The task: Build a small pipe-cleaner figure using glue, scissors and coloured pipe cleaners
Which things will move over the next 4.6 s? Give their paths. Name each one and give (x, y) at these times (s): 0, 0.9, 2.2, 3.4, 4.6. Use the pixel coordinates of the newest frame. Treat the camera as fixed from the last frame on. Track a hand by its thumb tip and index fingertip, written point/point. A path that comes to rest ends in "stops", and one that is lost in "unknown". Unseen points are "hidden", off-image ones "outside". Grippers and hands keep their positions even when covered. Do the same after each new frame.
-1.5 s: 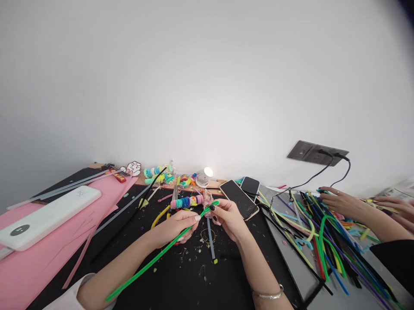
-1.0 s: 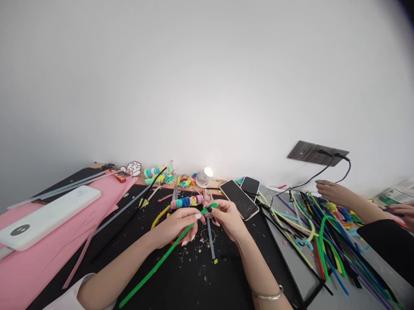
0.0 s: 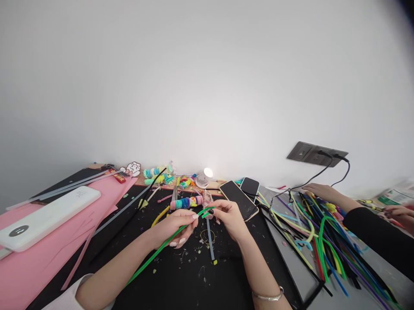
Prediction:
left hand: (200, 214)/(194, 228) (197, 209)/(194, 219) (198, 211)/(192, 220) (198, 212)/(189, 221) (194, 213)/(199, 215)
right hand: (209, 210)/(207, 207) (205, 216)/(203, 209) (201, 217)/(201, 214) (202, 216)/(201, 217) (203, 214)/(202, 211)

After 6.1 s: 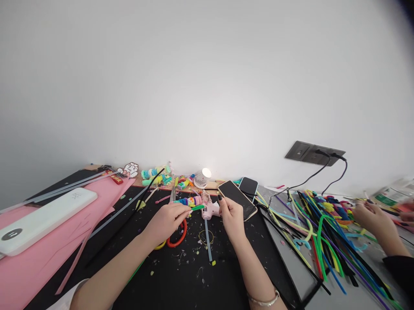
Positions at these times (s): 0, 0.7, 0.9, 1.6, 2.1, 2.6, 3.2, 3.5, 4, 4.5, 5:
right hand: (220, 197)/(222, 214) (207, 207)/(216, 194) (206, 207)/(213, 194) (216, 200)/(216, 197) (210, 205)/(208, 215) (232, 190)/(213, 190) (231, 191)/(215, 187) (222, 196)/(218, 198) (225, 195)/(229, 210) (224, 196)/(226, 206) (221, 197)/(224, 206)

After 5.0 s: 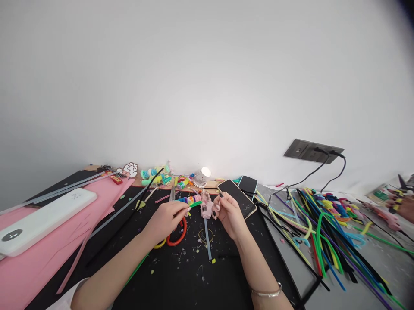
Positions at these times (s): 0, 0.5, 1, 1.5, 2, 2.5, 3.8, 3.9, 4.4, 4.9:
right hand: (219, 195)/(223, 204) (217, 197)/(225, 204) (215, 199)/(224, 201) (212, 203)/(214, 196) (214, 200)/(213, 195) (215, 197)/(215, 195) (226, 192)/(221, 192) (226, 193)/(224, 191) (238, 192)/(239, 190) (232, 196)/(231, 187)

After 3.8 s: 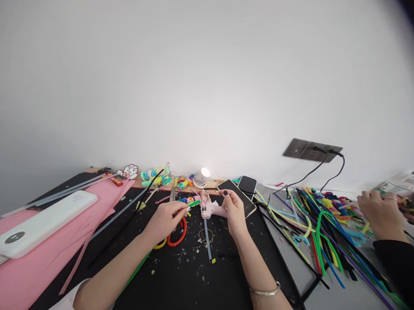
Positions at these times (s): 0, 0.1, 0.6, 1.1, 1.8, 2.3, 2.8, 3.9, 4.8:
right hand: (225, 192)/(221, 193) (226, 193)/(224, 191) (238, 192)/(238, 191) (231, 196)/(231, 187) (225, 195)/(230, 189) (225, 196)/(238, 181) (232, 196)/(234, 182) (235, 188)/(227, 188) (222, 195)/(228, 188)

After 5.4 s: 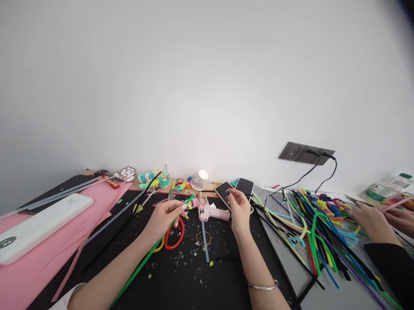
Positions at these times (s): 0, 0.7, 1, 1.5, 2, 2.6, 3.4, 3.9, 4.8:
right hand: (229, 193)/(230, 191) (228, 192)/(223, 195) (220, 199)/(224, 192) (226, 194)/(224, 191) (220, 198)/(225, 194) (227, 192)/(226, 195) (220, 197)/(223, 194) (226, 193)/(226, 189) (219, 199)/(228, 187)

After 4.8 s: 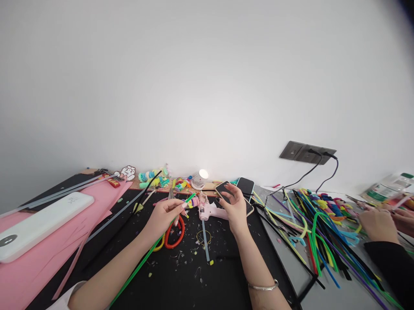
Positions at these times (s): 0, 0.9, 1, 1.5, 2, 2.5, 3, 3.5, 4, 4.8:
green pipe cleaner: (156, 245) (159, 246) (160, 250) (162, 251) (164, 250) (195, 218) (213, 210) (222, 199) (225, 206) (231, 216)
left hand: (187, 204)/(186, 209) (195, 216)/(194, 224) (196, 218)/(196, 225) (196, 218)/(196, 228) (195, 215)/(193, 221) (180, 198)/(176, 195) (188, 204)/(190, 205) (189, 209)/(190, 207) (190, 207)/(190, 212) (192, 210)/(192, 217)
right hand: (220, 198)/(228, 186) (201, 208)/(199, 210) (200, 208)/(200, 212) (200, 207)/(197, 211) (203, 202)/(199, 209) (196, 211)/(190, 225) (199, 208)/(195, 203) (208, 199)/(204, 204) (199, 206)/(199, 209) (198, 210)/(197, 210)

